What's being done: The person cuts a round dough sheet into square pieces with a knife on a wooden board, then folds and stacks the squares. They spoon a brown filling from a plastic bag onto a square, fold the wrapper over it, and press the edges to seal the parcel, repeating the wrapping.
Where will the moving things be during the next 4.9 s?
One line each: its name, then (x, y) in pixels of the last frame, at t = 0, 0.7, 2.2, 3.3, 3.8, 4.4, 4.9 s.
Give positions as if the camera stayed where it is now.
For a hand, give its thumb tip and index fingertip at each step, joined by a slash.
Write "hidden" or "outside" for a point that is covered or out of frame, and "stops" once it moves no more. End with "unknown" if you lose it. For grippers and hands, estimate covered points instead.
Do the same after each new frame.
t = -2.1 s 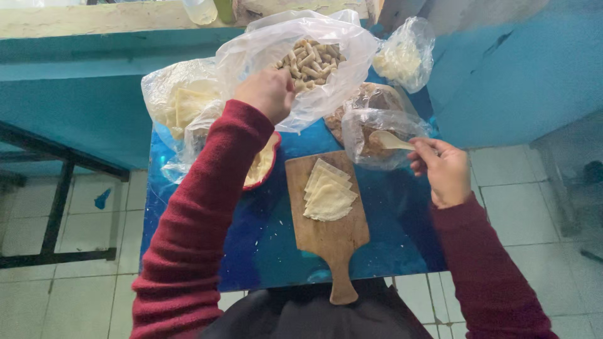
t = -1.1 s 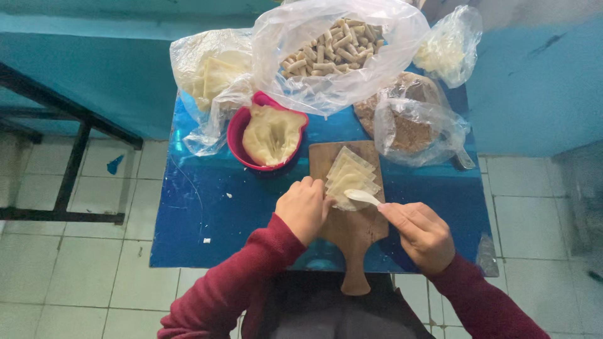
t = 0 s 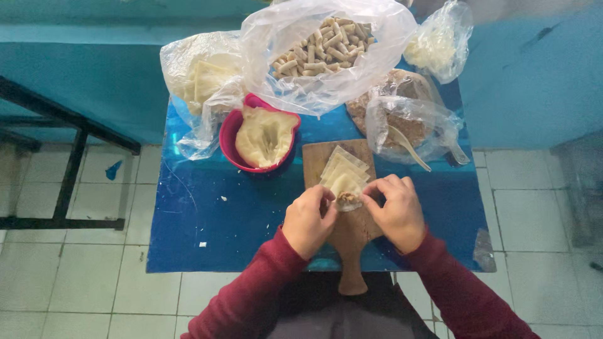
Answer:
thin dough wrapper: (348, 197) (346, 213) (346, 213) (344, 209) (344, 213) (344, 215) (344, 219)
left hand: (334, 204)/(329, 199) (333, 218)/(331, 202) (334, 230)/(343, 217) (337, 211)/(338, 208) (333, 222)/(336, 216) (335, 229)/(336, 221) (332, 220)/(333, 218)
right hand: (363, 197)/(368, 192) (363, 212)/(363, 205) (368, 232)/(354, 217) (354, 211)/(355, 205) (356, 225)/(349, 212) (353, 225)/(349, 218) (353, 221)/(352, 218)

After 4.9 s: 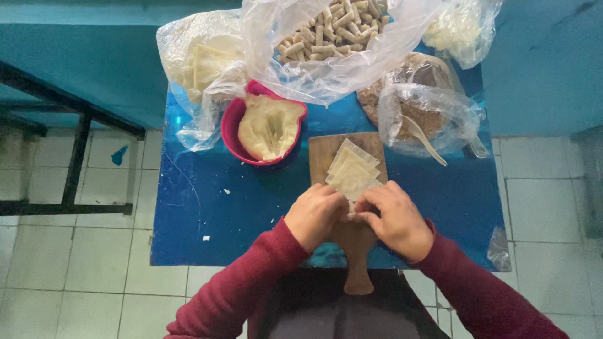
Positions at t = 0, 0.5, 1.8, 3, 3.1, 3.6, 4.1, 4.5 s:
white plastic spoon: (422, 138) (422, 138) (422, 138) (418, 134) (417, 134) (420, 126) (429, 144) (375, 179)
left hand: (338, 214)/(340, 212) (336, 219)/(342, 213) (337, 215)/(342, 208) (339, 182)/(326, 181) (339, 185)/(326, 183) (337, 194)/(327, 185) stops
right hand: (361, 216)/(360, 212) (361, 214)/(359, 211) (363, 220)/(354, 208) (427, 150)/(443, 143) (422, 150)/(433, 141) (429, 123)/(431, 120) (459, 152)/(452, 150) (400, 193)/(396, 184)

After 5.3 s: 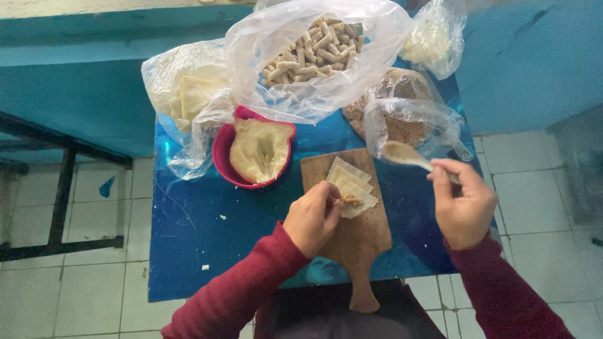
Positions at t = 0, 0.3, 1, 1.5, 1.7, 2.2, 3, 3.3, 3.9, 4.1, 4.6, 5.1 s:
white plastic spoon: (414, 158) (407, 143) stops
left hand: (339, 205)/(335, 197) (341, 202)/(344, 194) (343, 209)/(346, 196) (339, 217)/(349, 203) (337, 215)/(348, 202) (347, 215)/(346, 205) (333, 202)/(337, 200) (328, 204)/(338, 198) (330, 205)/(338, 197) (329, 206)/(338, 198) (339, 213)/(337, 198) (344, 211)/(337, 199)
right hand: (438, 168)/(436, 160) (419, 161)/(427, 147) (368, 198)/(369, 190) (369, 211)/(359, 199) (374, 216)/(357, 199) (367, 206)/(361, 197) (358, 205)/(349, 198) (351, 206)/(352, 198) (345, 206)/(351, 196) (349, 214)/(352, 195) (355, 202)/(350, 194) (356, 202)/(348, 195)

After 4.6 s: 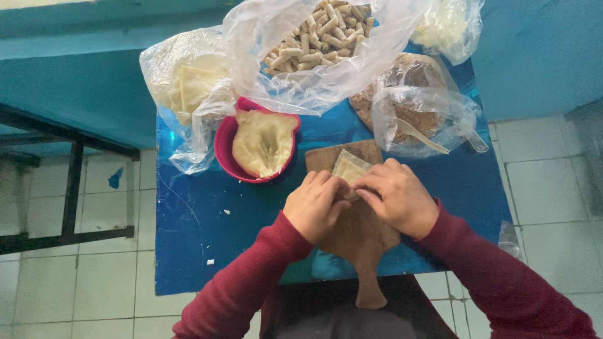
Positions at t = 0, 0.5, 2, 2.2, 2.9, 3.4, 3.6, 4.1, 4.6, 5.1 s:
thin dough wrapper: (351, 192) (350, 190) (351, 188) (352, 189) (345, 188) (351, 186) (351, 182) (350, 178) (348, 178) (353, 181)
left hand: (346, 206)/(344, 190) (351, 204)/(343, 192) (340, 194)/(339, 191) (338, 196)/(339, 196) (338, 190)/(337, 188) (340, 197)/(341, 189) (339, 194)/(342, 187) (340, 191)/(341, 182) stops
right hand: (362, 195)/(357, 187) (363, 195)/(355, 187) (365, 194)/(358, 187) (362, 193)/(353, 183) (359, 190)/(353, 184) (362, 191)/(358, 184) (365, 185)/(359, 178) (359, 183)/(359, 177) (364, 184)/(358, 180) (365, 183)/(361, 176)

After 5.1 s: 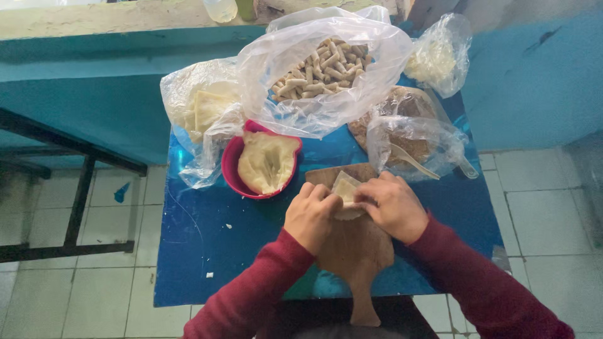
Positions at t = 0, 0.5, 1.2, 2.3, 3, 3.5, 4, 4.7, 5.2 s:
white plastic spoon: (413, 162) (413, 162) (413, 162) (409, 157) (412, 150) (404, 179) (363, 196) (361, 198) (364, 203)
left hand: (334, 211)/(336, 207) (334, 209)/(335, 204) (333, 203)/(338, 196) (339, 210)/(326, 205) (334, 207)/(326, 197) (328, 211)/(327, 193) (333, 205)/(327, 188) (342, 216)/(339, 211) (333, 215)/(319, 210)
right hand: (361, 205)/(357, 198) (361, 206)/(356, 201) (359, 205)/(345, 193) (416, 166)/(428, 161) (430, 150)/(430, 151) (435, 183)/(431, 183) (390, 209)/(386, 199) (397, 214)/(386, 201) (405, 221)/(386, 209)

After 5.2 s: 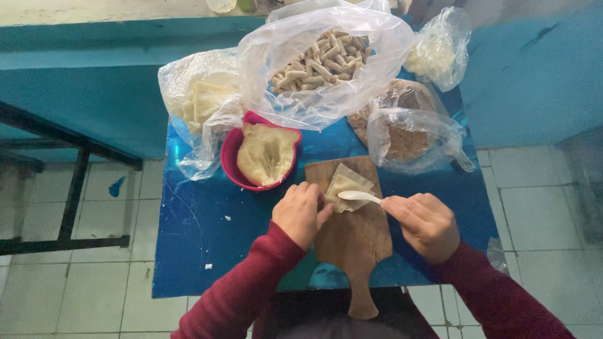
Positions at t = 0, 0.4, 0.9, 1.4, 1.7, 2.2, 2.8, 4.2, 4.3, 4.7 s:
white plastic spoon: (363, 196) (365, 193) (411, 151) stops
left hand: (331, 207)/(318, 203) (332, 205)/(323, 204) (341, 200)/(341, 188) (344, 202)/(338, 190) (344, 203)/(340, 190) (344, 205)/(346, 194) (348, 219)/(344, 203) (337, 203)/(341, 195) (334, 205)/(341, 196) (342, 201)/(336, 193)
right hand: (403, 214)/(385, 201) (406, 209)/(391, 200) (415, 174)/(423, 164) (370, 197)/(376, 193) (367, 199)/(372, 184) (361, 195)/(363, 178) (359, 203)/(354, 195) (354, 198)/(351, 193) stops

